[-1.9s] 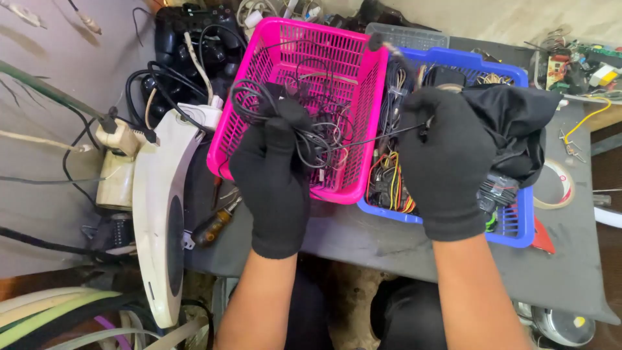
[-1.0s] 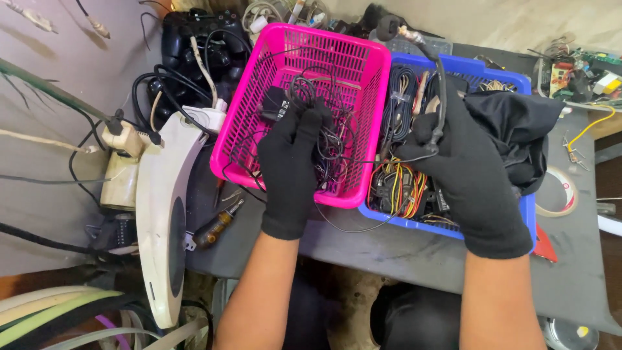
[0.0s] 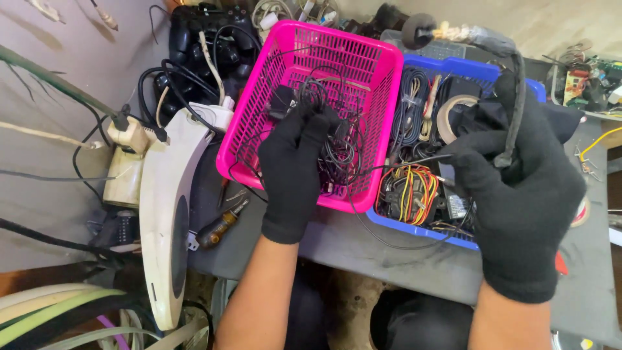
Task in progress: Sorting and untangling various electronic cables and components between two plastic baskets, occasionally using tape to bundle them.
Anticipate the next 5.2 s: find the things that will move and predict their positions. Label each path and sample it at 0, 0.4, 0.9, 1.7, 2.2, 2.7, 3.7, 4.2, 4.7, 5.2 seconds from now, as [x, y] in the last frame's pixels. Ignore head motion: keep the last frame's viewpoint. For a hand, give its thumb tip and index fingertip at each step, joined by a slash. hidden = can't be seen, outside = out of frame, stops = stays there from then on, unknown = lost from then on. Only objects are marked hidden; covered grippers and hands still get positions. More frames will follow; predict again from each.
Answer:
black wired earphone headset with boom microphone: [340, 148] [343, 153] [344, 124] [358, 134] [361, 129] [349, 134] [365, 129] [372, 135] [378, 144] [378, 130]
left hand: [322, 117]/[329, 110] [333, 121]/[343, 122] [316, 117]/[338, 126] [365, 138]/[366, 151] [357, 133]/[365, 135] [344, 118]/[352, 126] [365, 138]/[351, 161] [371, 152]/[365, 173] [375, 165]/[351, 185] [364, 152]/[365, 172]
right hand: [456, 143]/[511, 75] [433, 149]/[503, 93] [391, 144]/[406, 110] [394, 141]/[408, 101] [393, 148]/[391, 135] [395, 128]/[412, 104] [373, 165]/[370, 151] [360, 173]/[382, 171] [399, 149]/[413, 135] [443, 128]/[439, 131]

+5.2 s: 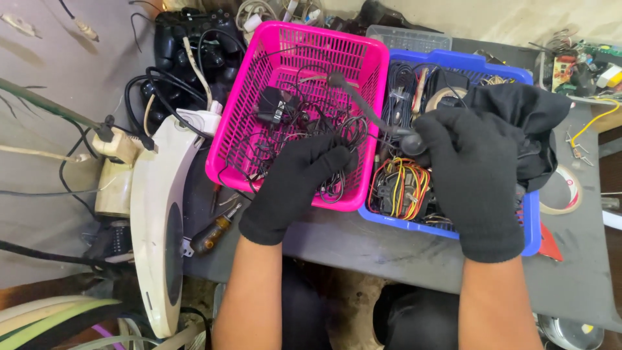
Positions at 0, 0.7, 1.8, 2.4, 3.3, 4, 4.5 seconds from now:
black wired earphone headset with boom microphone: [362, 128] [369, 132] [373, 128] [354, 114] [353, 116] [326, 110] [349, 115]
left hand: [349, 151]/[351, 171] [347, 137]/[351, 147] [359, 150]/[363, 165] [340, 125]/[343, 141] [358, 127]/[362, 132] [319, 116]/[331, 110] [347, 124]/[352, 136]
right hand: [426, 122]/[424, 126] [432, 140]/[431, 135] [405, 123]/[417, 123] [370, 135]/[370, 109] [348, 147]/[355, 102] [347, 148]/[339, 114] [363, 144]/[359, 124]

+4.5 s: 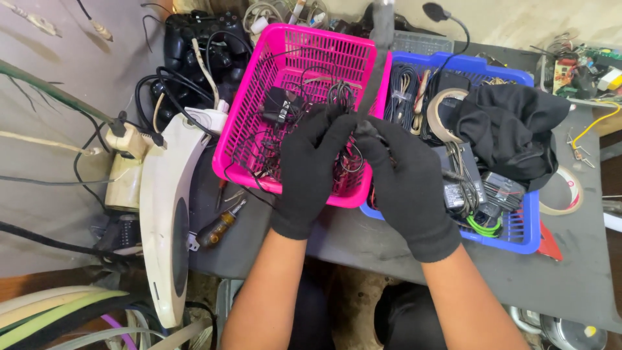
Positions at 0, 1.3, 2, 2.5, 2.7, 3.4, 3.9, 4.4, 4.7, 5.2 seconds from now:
black wired earphone headset with boom microphone: [352, 112] [351, 108] [334, 103] [352, 111] [353, 112] [357, 115] [359, 112] [360, 128] [359, 128] [322, 103]
left hand: [350, 120]/[355, 132] [340, 119]/[352, 128] [336, 114]/[348, 119] [360, 125]/[371, 115] [362, 124]/[362, 94] [361, 125]/[376, 114] [360, 145]/[392, 112] [364, 146]/[370, 134] [375, 144]/[368, 134] [313, 111]/[316, 97]
right hand: [365, 139]/[361, 120] [419, 106]/[420, 102] [416, 131]/[407, 115] [376, 138]/[349, 125] [378, 133]/[356, 122] [384, 133]/[370, 122] [387, 141]/[386, 146] [386, 147]/[380, 148] [386, 146]/[379, 147] [452, 100]/[428, 92]

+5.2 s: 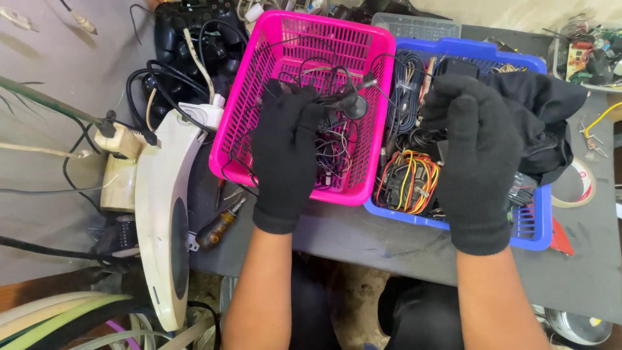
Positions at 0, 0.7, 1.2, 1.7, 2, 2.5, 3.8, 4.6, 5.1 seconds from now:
black wired earphone headset with boom microphone: [323, 100] [308, 93] [305, 95] [348, 116] [355, 114] [359, 115] [346, 109] [345, 96] [349, 93]
roll of clear tape: [458, 102] [458, 102] [458, 102] [458, 102] [458, 102] [458, 102] [506, 90] [420, 93] [419, 88]
black cloth: [536, 117] [536, 117] [536, 117] [536, 117] [536, 117] [548, 108] [500, 118] stops
left hand: [314, 109]/[317, 94] [273, 114]/[275, 96] [293, 109]/[306, 101] [335, 121]/[337, 119] [345, 118]/[353, 132] [348, 119]/[353, 129] [333, 119]/[334, 116] [332, 103]/[343, 109] [334, 105]/[350, 123]
right hand: [466, 97]/[438, 87] [424, 118]/[417, 107] [365, 117]/[356, 101] outside/[610, 126] [550, 188]/[553, 173] [500, 135]/[493, 115] [570, 124]/[524, 90] [398, 146]/[435, 64] [408, 122]/[391, 132]

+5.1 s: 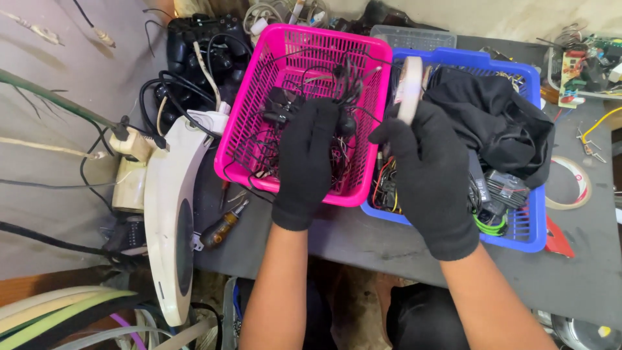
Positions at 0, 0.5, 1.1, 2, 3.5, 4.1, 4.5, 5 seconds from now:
black wired earphone headset with boom microphone: [342, 97] [365, 116] [372, 113] [368, 117] [326, 106] [305, 93] [331, 86] [292, 81]
roll of clear tape: [408, 92] [403, 111] [412, 108] [410, 106] [390, 118] [345, 153] [349, 158] [327, 157]
left hand: [328, 108]/[344, 125] [348, 132]/[361, 125] [354, 135]/[366, 129] [345, 142]/[355, 137] [318, 130]/[322, 128] [295, 114]/[310, 116] [326, 102]/[341, 111] [291, 101]/[313, 113]
right hand: [397, 124]/[382, 133] [359, 135]/[364, 112] [373, 117]/[361, 111] [364, 118]/[360, 120] [347, 148]/[345, 125] [367, 157]/[322, 172] [347, 172]/[313, 172] [323, 193]/[301, 180]

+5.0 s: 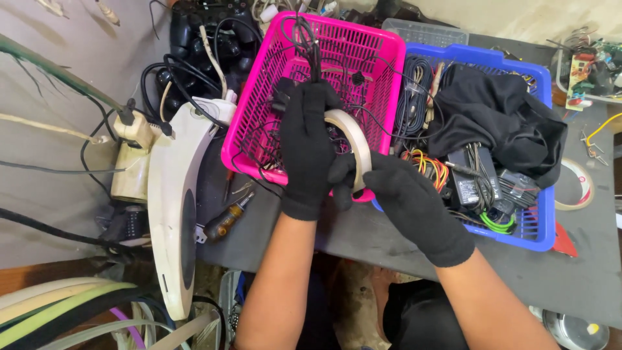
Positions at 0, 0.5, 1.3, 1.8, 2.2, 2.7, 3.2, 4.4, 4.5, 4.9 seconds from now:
black wired earphone headset with boom microphone: [313, 70] [305, 70] [290, 73] [295, 71] [309, 75] [311, 78] [291, 82] [276, 80] [280, 76] [283, 73]
roll of clear tape: [344, 151] [347, 143] [335, 140] [344, 139] [354, 148] [364, 145] [349, 154] [330, 149] [340, 150] [338, 152]
left hand: [311, 91]/[332, 104] [303, 84]/[326, 98] [296, 86]/[311, 87] [295, 86]/[314, 89] [315, 109]/[308, 85] [306, 101]/[330, 108] [292, 113]/[312, 112] [276, 95]/[297, 108] [288, 93]/[315, 113] [294, 92]/[316, 107]
right hand: [344, 187]/[321, 173] [373, 175]/[374, 152] [371, 171]/[359, 142] [384, 174]/[383, 146] [384, 145]/[358, 162] [393, 168]/[372, 166] [360, 156]/[352, 139] [352, 155]/[339, 153] [369, 148]/[355, 154] [359, 157]/[346, 160]

